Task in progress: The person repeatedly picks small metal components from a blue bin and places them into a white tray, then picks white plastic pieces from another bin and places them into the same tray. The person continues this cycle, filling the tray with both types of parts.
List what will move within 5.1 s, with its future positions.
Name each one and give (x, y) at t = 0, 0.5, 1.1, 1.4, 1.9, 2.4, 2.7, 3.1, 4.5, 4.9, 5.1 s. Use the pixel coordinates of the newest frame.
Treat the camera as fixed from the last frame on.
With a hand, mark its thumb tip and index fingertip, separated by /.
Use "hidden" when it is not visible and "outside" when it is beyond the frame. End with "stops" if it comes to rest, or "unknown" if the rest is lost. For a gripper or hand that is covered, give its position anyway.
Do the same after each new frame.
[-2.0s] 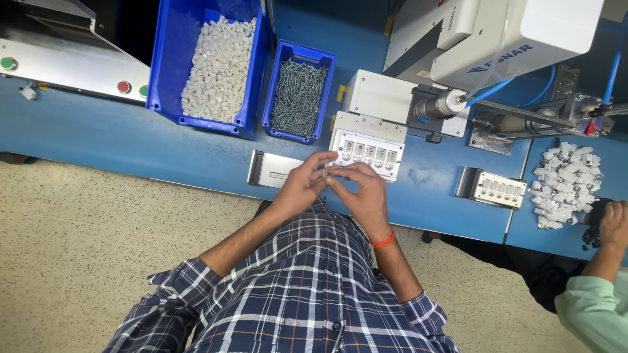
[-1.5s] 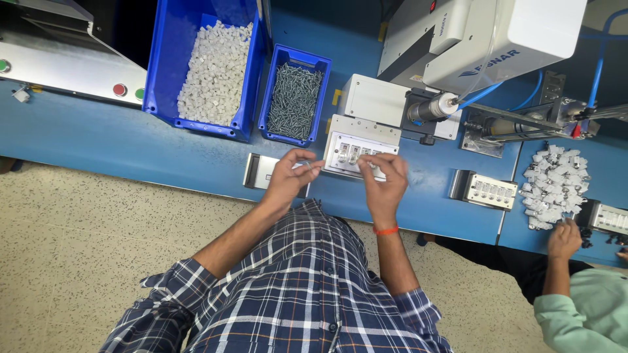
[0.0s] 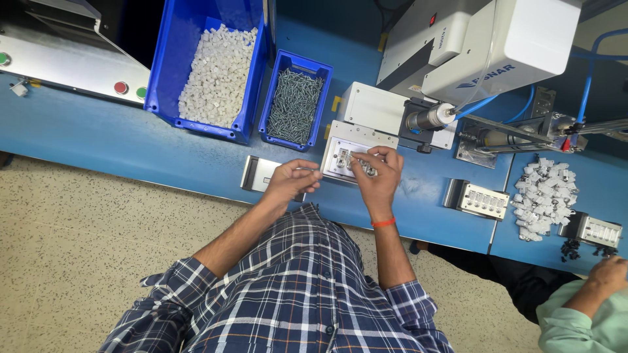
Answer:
white slotted tray: (356, 162) (356, 162) (355, 166) (358, 170) (259, 184) (263, 176) (253, 174) stops
handful of small white plastic pieces: hidden hidden hidden hidden hidden hidden hidden (224, 95) (261, 186) (260, 185) (250, 189)
left hand: (317, 175)/(318, 169) (297, 162)/(298, 154) (298, 140)/(287, 119) (258, 180)/(255, 169) (222, 114)/(220, 96) (243, 120)/(241, 102) (242, 120)/(235, 103) (225, 100)/(229, 91) (267, 173)/(270, 187) (264, 171)/(273, 184) (258, 176)/(269, 180)
right hand: (352, 163)/(354, 156) (345, 157)/(347, 153) (344, 180)/(353, 141) (354, 184)/(357, 144) (275, 202)/(274, 169) (272, 195)/(271, 163) (266, 193)/(269, 167) (272, 192)/(277, 178) (261, 182)/(266, 170) (271, 178)/(275, 168) (284, 178)/(285, 171)

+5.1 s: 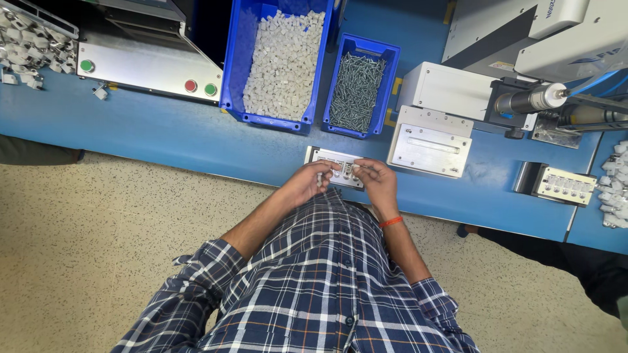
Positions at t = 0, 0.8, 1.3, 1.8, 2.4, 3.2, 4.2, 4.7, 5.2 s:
left hand: (328, 166)/(338, 170) (314, 170)/(325, 167) (317, 168)/(324, 166) (316, 167)/(324, 168) (328, 165)/(335, 172) (324, 174)/(332, 171) (324, 167)/(333, 169) (324, 169)/(332, 168) (313, 168)/(320, 169)
right hand: (355, 169)/(356, 161) (363, 171)/(362, 165) (364, 172)/(363, 166) (360, 170)/(360, 167) (352, 175)/(354, 166) (353, 170)/(355, 165) (338, 172)/(339, 160) (341, 166)/(342, 160) (343, 166)/(345, 162)

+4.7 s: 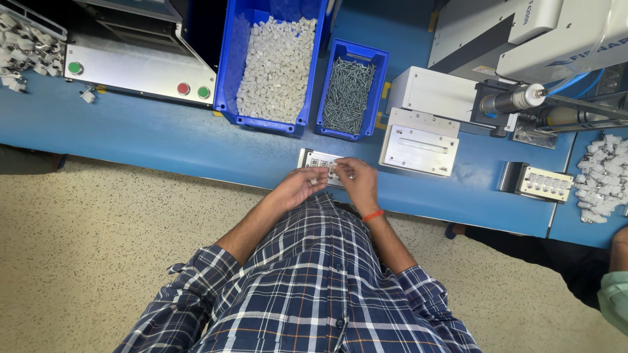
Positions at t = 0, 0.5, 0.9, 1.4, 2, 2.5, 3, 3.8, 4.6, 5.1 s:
handful of small white plastic pieces: (312, 181) (303, 180) (304, 177) (312, 175) (299, 176) (295, 176) (293, 177) hidden hidden hidden
left hand: (317, 172)/(325, 171) (307, 171)/(313, 171) (305, 172)/(313, 167) (315, 175)/(321, 165) (302, 169)/(309, 164) (297, 172)/(303, 167) (300, 168)/(307, 164) (276, 111)/(277, 99) (291, 169)/(292, 160) (314, 166)/(313, 155)
right hand: (334, 168)/(336, 162) (336, 168)/(338, 164) (336, 166)/(338, 161) (324, 174)/(322, 162) (332, 166)/(332, 160) (328, 164)/(330, 160) (326, 163)/(329, 157) (324, 166)/(324, 160) (316, 165)/(320, 159) (332, 169)/(337, 160)

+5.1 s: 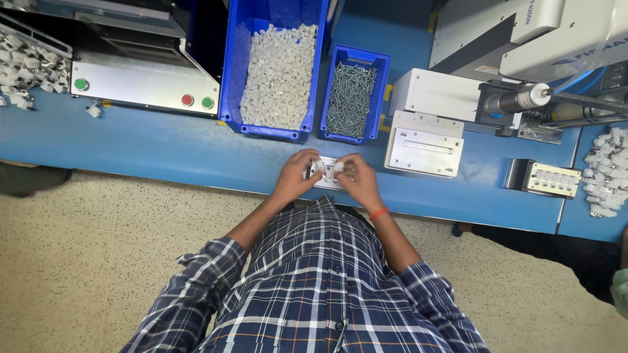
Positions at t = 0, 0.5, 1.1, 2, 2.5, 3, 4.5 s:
white slotted tray: (332, 174) (332, 174) (332, 174) (332, 174) (332, 174) (320, 174) (525, 206)
handful of grey-white assembled parts: (320, 168) (334, 171) (311, 163) (237, 148) outside hidden hidden
left hand: (318, 172)/(317, 161) (332, 176)/(332, 165) (304, 154)/(317, 151) (220, 143)/(228, 135) outside (236, 149)/(235, 148) (296, 168)/(273, 114)
right hand: (337, 175)/(341, 165) (345, 178)/(349, 169) (354, 179)/(358, 169) (255, 168)/(246, 148) (315, 169)/(313, 159) (313, 193)/(310, 154) (514, 202)/(529, 182)

